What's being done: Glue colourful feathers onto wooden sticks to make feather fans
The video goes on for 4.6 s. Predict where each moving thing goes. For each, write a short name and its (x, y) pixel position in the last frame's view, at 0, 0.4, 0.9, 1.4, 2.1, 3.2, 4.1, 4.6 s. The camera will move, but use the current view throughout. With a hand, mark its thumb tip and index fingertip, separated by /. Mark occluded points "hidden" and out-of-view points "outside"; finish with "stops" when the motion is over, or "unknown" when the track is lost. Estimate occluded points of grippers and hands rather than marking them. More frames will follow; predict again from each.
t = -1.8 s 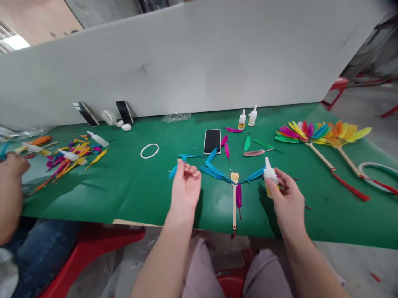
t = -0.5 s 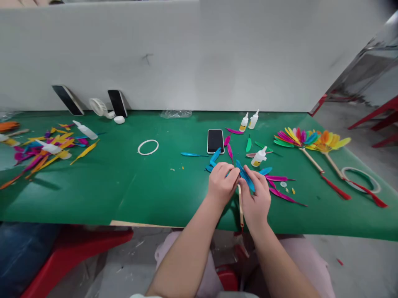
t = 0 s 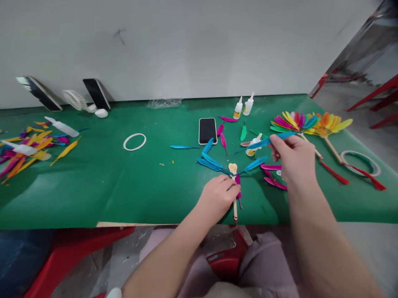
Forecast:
blue feather: (269, 141) (254, 161) (257, 163) (265, 156) (258, 162) (252, 167) stops
left hand: (239, 189)/(238, 189) (237, 202)/(240, 195) (239, 208)/(239, 204) (262, 222)/(252, 200) (250, 216)/(248, 204) stops
right hand: (270, 138)/(270, 146) (253, 156)/(257, 166) (257, 157)/(261, 167) (268, 150)/(270, 161) (258, 156)/(264, 167) (250, 163)/(255, 169) (257, 160)/(261, 152) unknown

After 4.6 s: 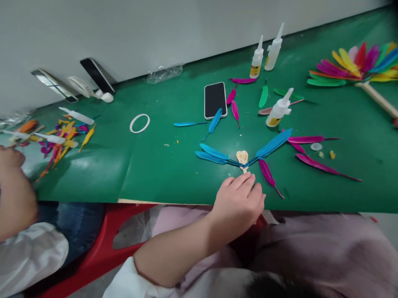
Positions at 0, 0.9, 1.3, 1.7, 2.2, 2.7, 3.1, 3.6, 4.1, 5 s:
wooden fan stick with heart-shaped top: (244, 169) (246, 168) (248, 189) (247, 184) stops
blue feather: (213, 152) (213, 152) (213, 152) (223, 157) (216, 155) (214, 154) stops
left hand: (266, 198)/(263, 188) (265, 198)/(264, 188) (252, 184)/(252, 177) (212, 154)/(224, 144) (210, 146)/(211, 135) (205, 141)/(203, 133) (207, 147)/(203, 135) (208, 147)/(204, 135) (207, 147)/(201, 134) (204, 146)/(196, 131)

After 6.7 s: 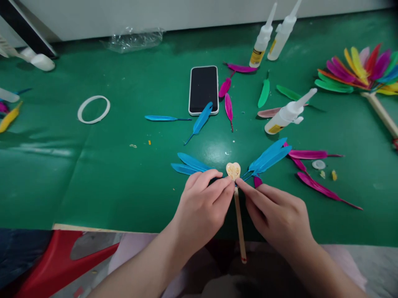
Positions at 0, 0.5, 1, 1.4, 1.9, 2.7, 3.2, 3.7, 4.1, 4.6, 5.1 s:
left hand: (233, 193)/(236, 184) (232, 193)/(237, 184) (231, 198)/(236, 187) (231, 197)/(236, 187) (230, 198)/(235, 187) (231, 200)/(233, 192) (230, 199)/(234, 190) (229, 199)/(235, 188) (228, 200)/(234, 187) (230, 198)/(237, 185) (228, 194)/(231, 187)

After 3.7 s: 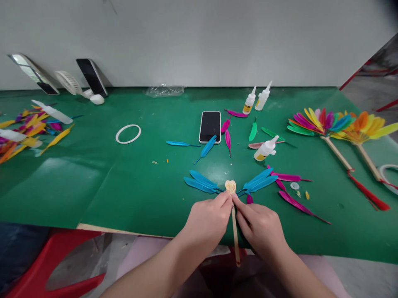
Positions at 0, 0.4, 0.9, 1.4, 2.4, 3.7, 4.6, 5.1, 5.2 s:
right hand: (241, 209)/(232, 195) (241, 208)/(232, 196) (242, 206)/(232, 195) (242, 203)/(233, 195) (244, 200)/(237, 194) (266, 197)/(255, 199) (241, 206)/(236, 199) stops

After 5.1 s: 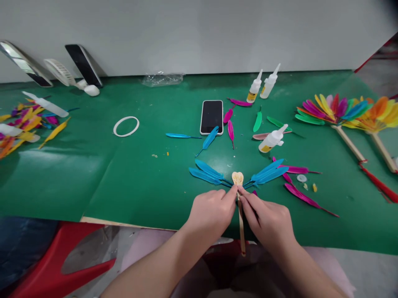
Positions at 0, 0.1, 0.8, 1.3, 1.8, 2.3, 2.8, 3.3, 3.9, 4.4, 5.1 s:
left hand: (233, 199)/(236, 187) (233, 199)/(236, 187) (232, 200)/(236, 187) (234, 195)/(236, 185) (224, 185)/(228, 179) (193, 166)/(186, 147) (197, 168)/(193, 147) (199, 163)/(195, 143) (202, 160)/(198, 142) (204, 160)/(200, 143) (198, 154)/(194, 142)
right hand: (243, 199)/(239, 191) (243, 199)/(239, 190) (245, 199)/(238, 192) (245, 199)/(238, 193) (247, 189)/(241, 190) (235, 170)/(230, 168) (223, 170)/(224, 174) (222, 170)/(223, 174) (254, 191)/(246, 184) (244, 194)/(239, 188) (245, 193)/(240, 188)

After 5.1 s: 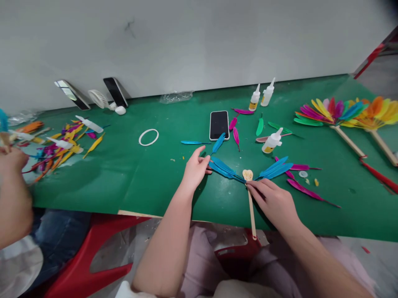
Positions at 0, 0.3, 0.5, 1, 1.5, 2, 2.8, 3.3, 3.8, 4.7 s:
wooden fan stick with heart-shaped top: (251, 203) (251, 203) (251, 203) (250, 203) (251, 204) (252, 203) (253, 202) (251, 196) (250, 195) (251, 192)
left hand: (209, 156)/(205, 147) (213, 162)/(208, 148) (215, 162)/(209, 149) (209, 162)/(207, 150) (242, 182)/(244, 181) (244, 183)/(245, 183) (214, 167)/(214, 157) (216, 163)/(211, 151) stops
right hand: (251, 187)/(247, 184) (251, 186)/(248, 184) (250, 186)/(248, 183) (251, 186)/(247, 184) (251, 186)/(247, 184) (252, 186)/(248, 185) (268, 187)/(262, 186) (253, 189)/(248, 184) (253, 188)/(248, 184) (255, 184)/(252, 182)

